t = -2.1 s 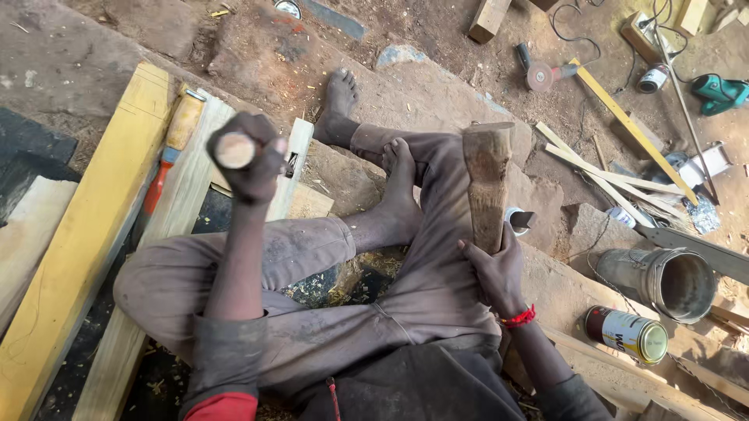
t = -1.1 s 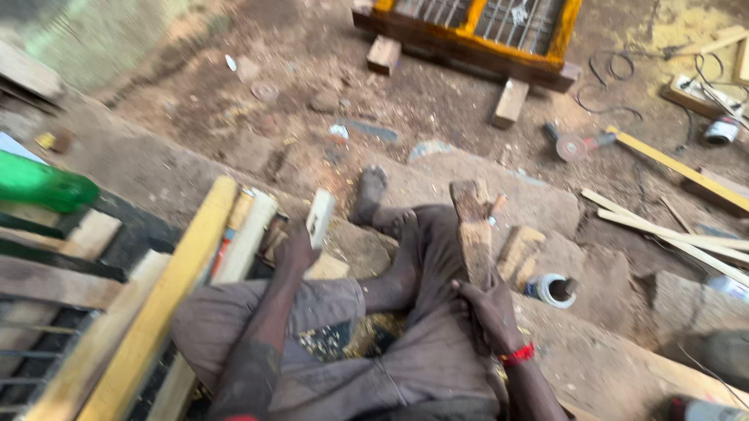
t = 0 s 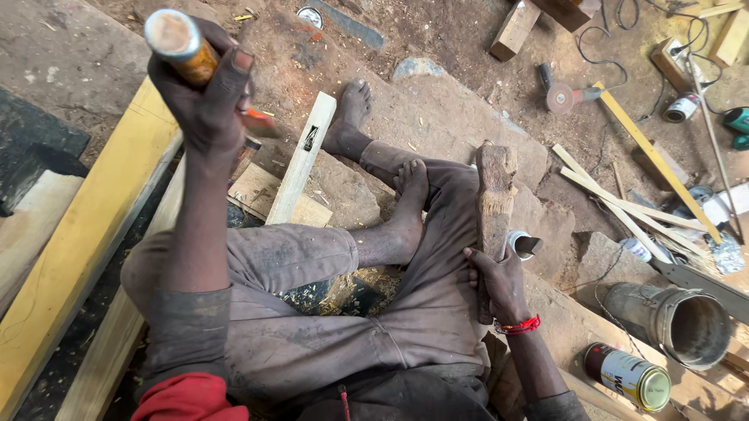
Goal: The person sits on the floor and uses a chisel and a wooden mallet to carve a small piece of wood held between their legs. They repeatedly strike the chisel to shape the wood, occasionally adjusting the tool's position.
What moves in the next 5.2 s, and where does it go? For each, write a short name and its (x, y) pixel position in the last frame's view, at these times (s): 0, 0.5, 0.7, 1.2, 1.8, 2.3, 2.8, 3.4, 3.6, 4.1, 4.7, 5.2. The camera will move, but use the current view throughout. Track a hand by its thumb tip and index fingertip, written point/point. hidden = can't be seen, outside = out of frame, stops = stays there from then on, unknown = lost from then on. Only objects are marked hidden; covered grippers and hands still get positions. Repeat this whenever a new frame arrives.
wooden mallet: (494, 205) (495, 207) (496, 206) (497, 209) (367, 76) (405, 76) (625, 106) (648, 104) (662, 78) (350, 104) (498, 200) (508, 238)
wide orange chisel with wooden handle: (211, 76) (247, 79) (256, 85) (303, 97) (295, 105) (315, 104) (286, 102) (280, 93) (288, 96) (287, 99) (285, 102) (257, 112)
left hand: (249, 63)/(231, 49) (273, 53)/(228, 38) (283, 58)/(260, 55) (344, 90)/(323, 90) (352, 89)/(336, 74) (349, 88)/(345, 85) (341, 87)/(314, 93) (335, 79)/(311, 85) (342, 84)/(317, 91) (347, 107)/(336, 87) (332, 94)/(319, 96) (295, 92)/(276, 94)
right hand: (468, 251)/(477, 248) (469, 251)/(479, 248) (469, 250)/(479, 249) (469, 253)/(482, 250) (422, 170)/(451, 135) (418, 166)/(445, 147) (482, 181)/(502, 180) (474, 194)/(492, 194) (471, 197)/(489, 200) (421, 189)/(451, 159) (473, 261)/(494, 255) (478, 277)/(491, 275)

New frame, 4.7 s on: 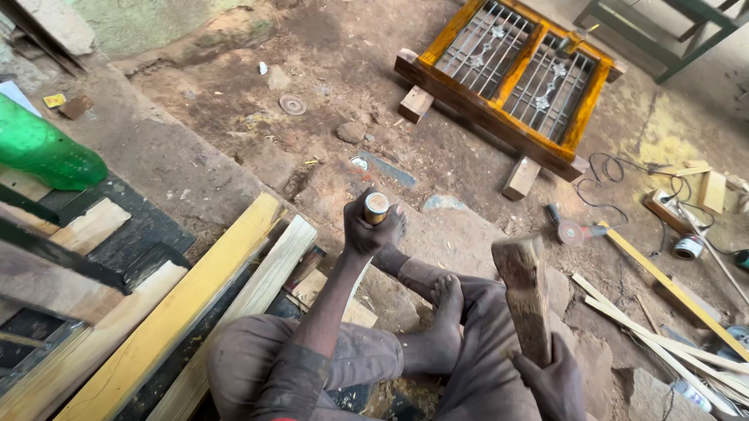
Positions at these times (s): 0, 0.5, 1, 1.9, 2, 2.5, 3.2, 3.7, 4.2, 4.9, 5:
wooden mallet: (525, 298) (542, 336) (543, 327) (547, 319) (568, 296) (417, 215) (441, 218) (519, 208) (596, 233) (421, 210) (475, 228)
wide orange chisel with wooden handle: (374, 210) (348, 217) (351, 212) (370, 214) (369, 211) (376, 227) (374, 215) (366, 212) (368, 210) (343, 207) (346, 210)
left hand: (395, 210)/(386, 211) (369, 209)/(356, 210) (374, 203)/(362, 204) (392, 213)/(379, 213) (392, 212)/(382, 211) (396, 216)/(389, 211) (400, 217)/(388, 213) (389, 208)/(375, 211) (394, 209)/(380, 208) (371, 206)/(356, 195) (367, 208)/(354, 195)
right hand: (512, 357)/(532, 353) (520, 376)/(532, 376) (519, 369)/(530, 369) (520, 364)/(534, 362) (527, 344)/(542, 339) (455, 278)/(476, 250) (455, 295)/(478, 272) (473, 289)/(495, 269) (499, 281)/(516, 285) (461, 289)/(487, 256) (464, 280)/(500, 248)

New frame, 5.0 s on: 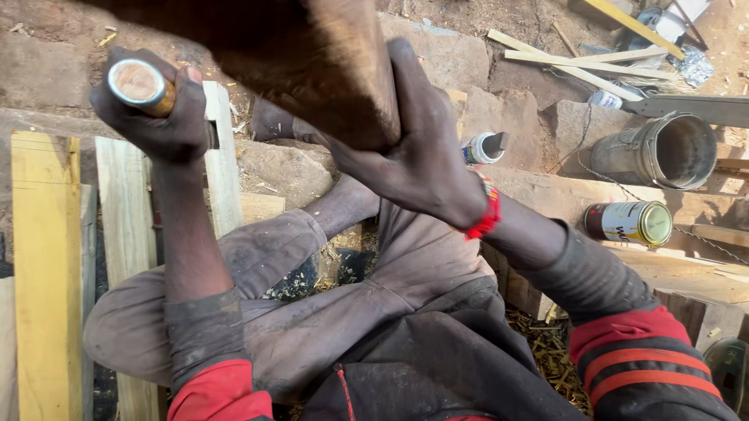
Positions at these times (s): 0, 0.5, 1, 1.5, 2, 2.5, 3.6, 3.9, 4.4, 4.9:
wooden mallet: (316, 58) (234, 54) (152, 81) (337, 55) (331, 54) (279, 54) (120, 58) (152, 61) (253, 92) (449, 136)
wide orange chisel with wooden handle: (154, 96) (148, 90) (182, 136) (140, 95) (160, 92) (160, 83) (139, 109) (174, 117) (153, 110) (122, 100)
left hand: (186, 79)/(148, 67) (183, 72)/(149, 56) (170, 73)/(137, 72) (172, 81)/(146, 84) (193, 73)/(152, 65) (197, 78)/(148, 65) (162, 86)/(132, 72) (185, 83)/(141, 71) (244, 99)/(225, 84) (145, 67)/(133, 87)
right hand: (333, 146)/(364, 77) (300, 140)/(317, 65) (301, 136)/(306, 67) (295, 136)/(345, 31) (299, 132)/(319, 75) (292, 131)/(312, 54) (295, 146)/(303, 77) (301, 134)/(297, 80) (341, 160)/(350, 108) (437, 195)/(454, 187)

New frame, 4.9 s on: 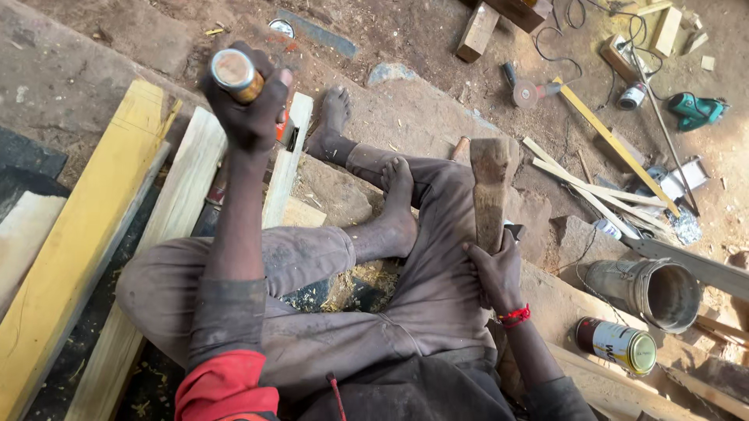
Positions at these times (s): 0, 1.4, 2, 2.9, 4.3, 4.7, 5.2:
wooden mallet: (489, 196) (465, 189) (464, 169) (472, 165) (467, 162) (469, 157) (463, 148)
wide orange chisel with wooden handle: (250, 91) (265, 108) (442, 230) (456, 253) (469, 254) (472, 251) (470, 242)
pale wood strip with mortise slot: (287, 161) (287, 161) (287, 161) (287, 161) (308, 217) (298, 217) (296, 219)
left hand: (278, 72)/(262, 84) (297, 104)/(283, 111) (482, 274)/(485, 273) (465, 227)/(469, 209) (390, 225)/(390, 222) (403, 221)/(402, 221) (270, 278)/(268, 282)
right hand: (466, 246)/(482, 243) (453, 237)/(469, 228) (460, 225)/(442, 232) (449, 218)/(442, 214) (455, 222)/(447, 211) (457, 219)/(449, 209) (452, 209)/(446, 202)

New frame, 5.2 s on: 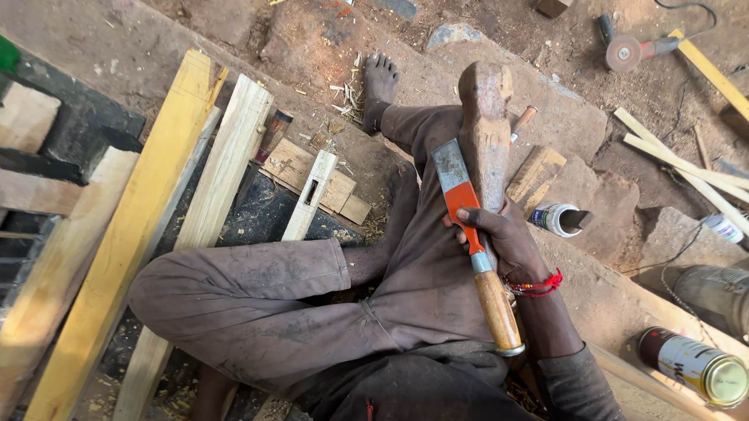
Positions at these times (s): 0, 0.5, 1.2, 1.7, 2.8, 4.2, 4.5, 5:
wooden mallet: (486, 138) (459, 124) (545, 129) (548, 144) (644, 119) (635, 141) (519, 145) (485, 162)
wide orange chisel with wooden handle: (477, 251) (423, 228) (305, 200) (289, 206) (291, 214) (313, 211) (268, 217) (215, 177)
left hand: (271, 256)/(270, 258) (431, 270)/(445, 256) (403, 191)/(374, 172) (388, 193)/(356, 173) (378, 184)/(361, 182) (402, 188)/(388, 180) (363, 181)/(347, 165) (271, 132)/(248, 121)
right hand: (461, 211)/(459, 200) (456, 205)/(452, 201) (554, 178)/(530, 187) (546, 188)/(532, 194) (523, 214)/(542, 199) (540, 200)/(546, 194) (507, 235)/(519, 228) (477, 231)/(493, 222)

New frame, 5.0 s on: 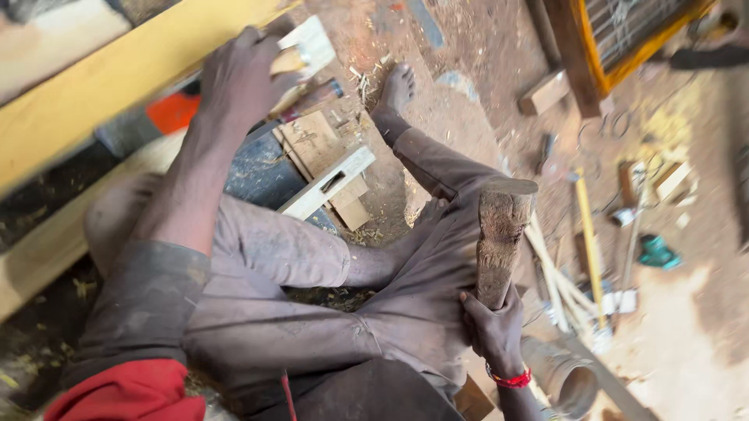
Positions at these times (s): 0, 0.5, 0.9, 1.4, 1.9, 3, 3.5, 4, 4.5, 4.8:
wooden mallet: (501, 240) (499, 243) (506, 235) (507, 232) (512, 230) (385, 186) (386, 218) (407, 197) (469, 231) (489, 231)
wide orange chisel with wooden handle: (211, 99) (222, 64) stops
narrow chisel with dark wooden handle: (302, 108) (316, 100) (318, 78) (325, 118) (329, 124) (317, 207) (340, 176) (366, 141) (396, 102) (286, 148)
left hand: (302, 80)/(279, 47) (293, 119)/(298, 87) (332, 90)/(326, 74) (360, 132)/(337, 124) (368, 134)/(348, 142) (355, 198)/(347, 178) (356, 195)/(349, 177) (360, 197)/(355, 180) (402, 119)/(389, 113) (333, 159)/(304, 156)
right hand: (466, 296)/(482, 294) (465, 296)/(477, 297) (466, 289)/(476, 294) (467, 285)/(477, 293) (470, 284)/(479, 291) (443, 268)/(467, 229) (428, 282)/(448, 239) (434, 295)/(467, 257) (447, 293)/(478, 275) (456, 278)/(477, 268)

